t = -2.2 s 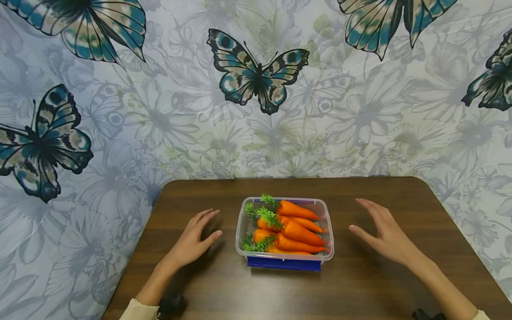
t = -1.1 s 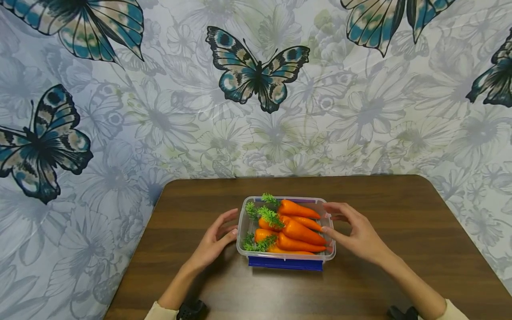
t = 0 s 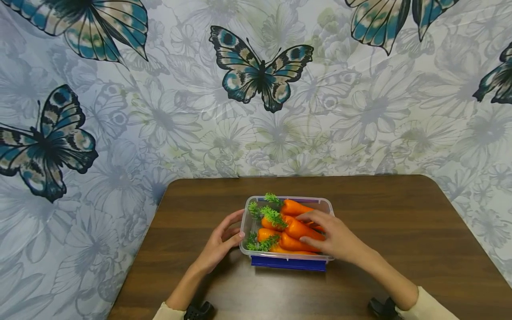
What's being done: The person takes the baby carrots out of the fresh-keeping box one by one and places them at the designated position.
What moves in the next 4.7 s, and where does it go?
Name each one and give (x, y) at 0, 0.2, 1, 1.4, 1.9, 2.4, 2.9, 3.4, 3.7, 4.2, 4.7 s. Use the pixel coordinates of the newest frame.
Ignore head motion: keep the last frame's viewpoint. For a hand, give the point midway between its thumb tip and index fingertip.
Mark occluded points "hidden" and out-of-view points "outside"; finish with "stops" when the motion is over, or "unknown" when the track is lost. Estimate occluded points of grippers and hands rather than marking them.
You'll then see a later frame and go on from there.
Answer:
orange toy carrot with green leaves: (303, 231) (303, 231) (304, 223) (314, 218) (329, 214) (350, 211) (371, 214) (395, 215) (408, 213) (431, 206) (438, 206)
right hand: (291, 230) (290, 230) (294, 219) (304, 210) (320, 202) (341, 198) (362, 199) (386, 201) (399, 197) (422, 193) (430, 195)

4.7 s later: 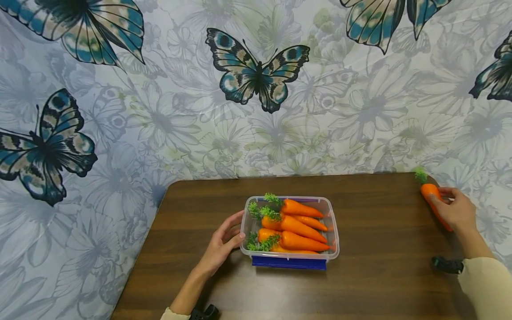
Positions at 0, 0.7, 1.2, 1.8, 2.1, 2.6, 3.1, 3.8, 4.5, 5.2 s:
right hand: (428, 192) (431, 193) (428, 188) (393, 184) (378, 185) (352, 188) (329, 193) (303, 206) (289, 219) (287, 225)

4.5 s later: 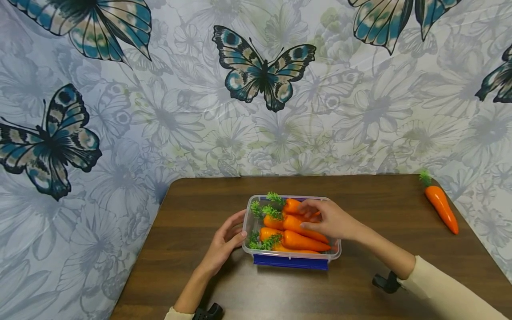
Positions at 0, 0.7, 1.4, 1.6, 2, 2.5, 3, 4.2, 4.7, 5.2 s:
orange toy carrot with green leaves: (304, 227) (304, 228) (304, 228) (303, 229) (300, 226) (300, 216) (303, 215) (334, 211) (348, 215) (358, 217)
right hand: (292, 219) (290, 225) (288, 225) (286, 225) (287, 223) (288, 212) (293, 211) (322, 202) (338, 203) (349, 205)

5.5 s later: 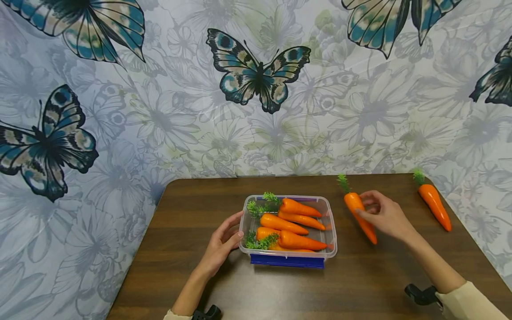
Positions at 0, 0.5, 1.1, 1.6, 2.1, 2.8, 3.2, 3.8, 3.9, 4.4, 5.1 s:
orange toy carrot with green leaves: (360, 215) (369, 215) (380, 214) (387, 211) (393, 209) (405, 210) (414, 208) (421, 208) stops
right hand: (350, 203) (361, 203) (373, 204) (381, 201) (387, 199) (402, 199) (409, 199) (414, 202) (414, 202) (411, 202) (415, 200)

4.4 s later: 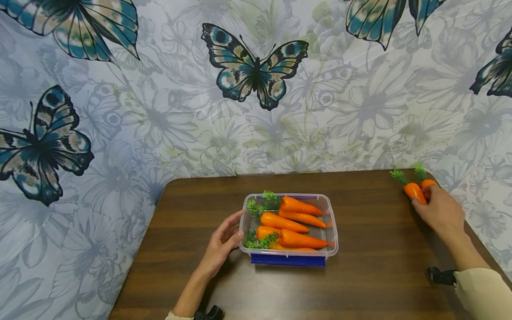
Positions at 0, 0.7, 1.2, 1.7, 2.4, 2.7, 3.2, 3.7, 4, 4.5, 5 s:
right hand: (412, 197) (416, 195) (409, 192) (377, 194) (339, 206) (327, 215) (311, 225) (299, 230) (292, 232) (285, 236) (284, 239)

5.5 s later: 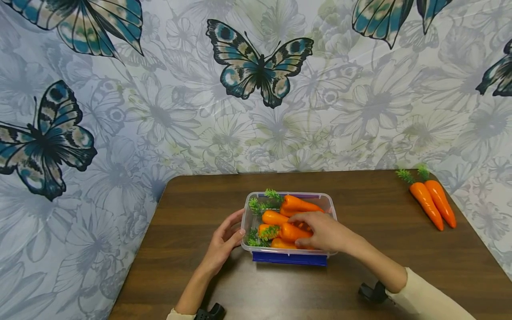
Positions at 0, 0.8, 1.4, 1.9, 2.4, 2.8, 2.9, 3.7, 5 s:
orange toy carrot with green leaves: (301, 236) (300, 225) (306, 219) (317, 212) (326, 209) (336, 208) (339, 208) (358, 206) (391, 210)
right hand: (285, 234) (284, 221) (291, 213) (302, 207) (314, 200) (325, 198) (327, 197) (346, 195) (378, 198)

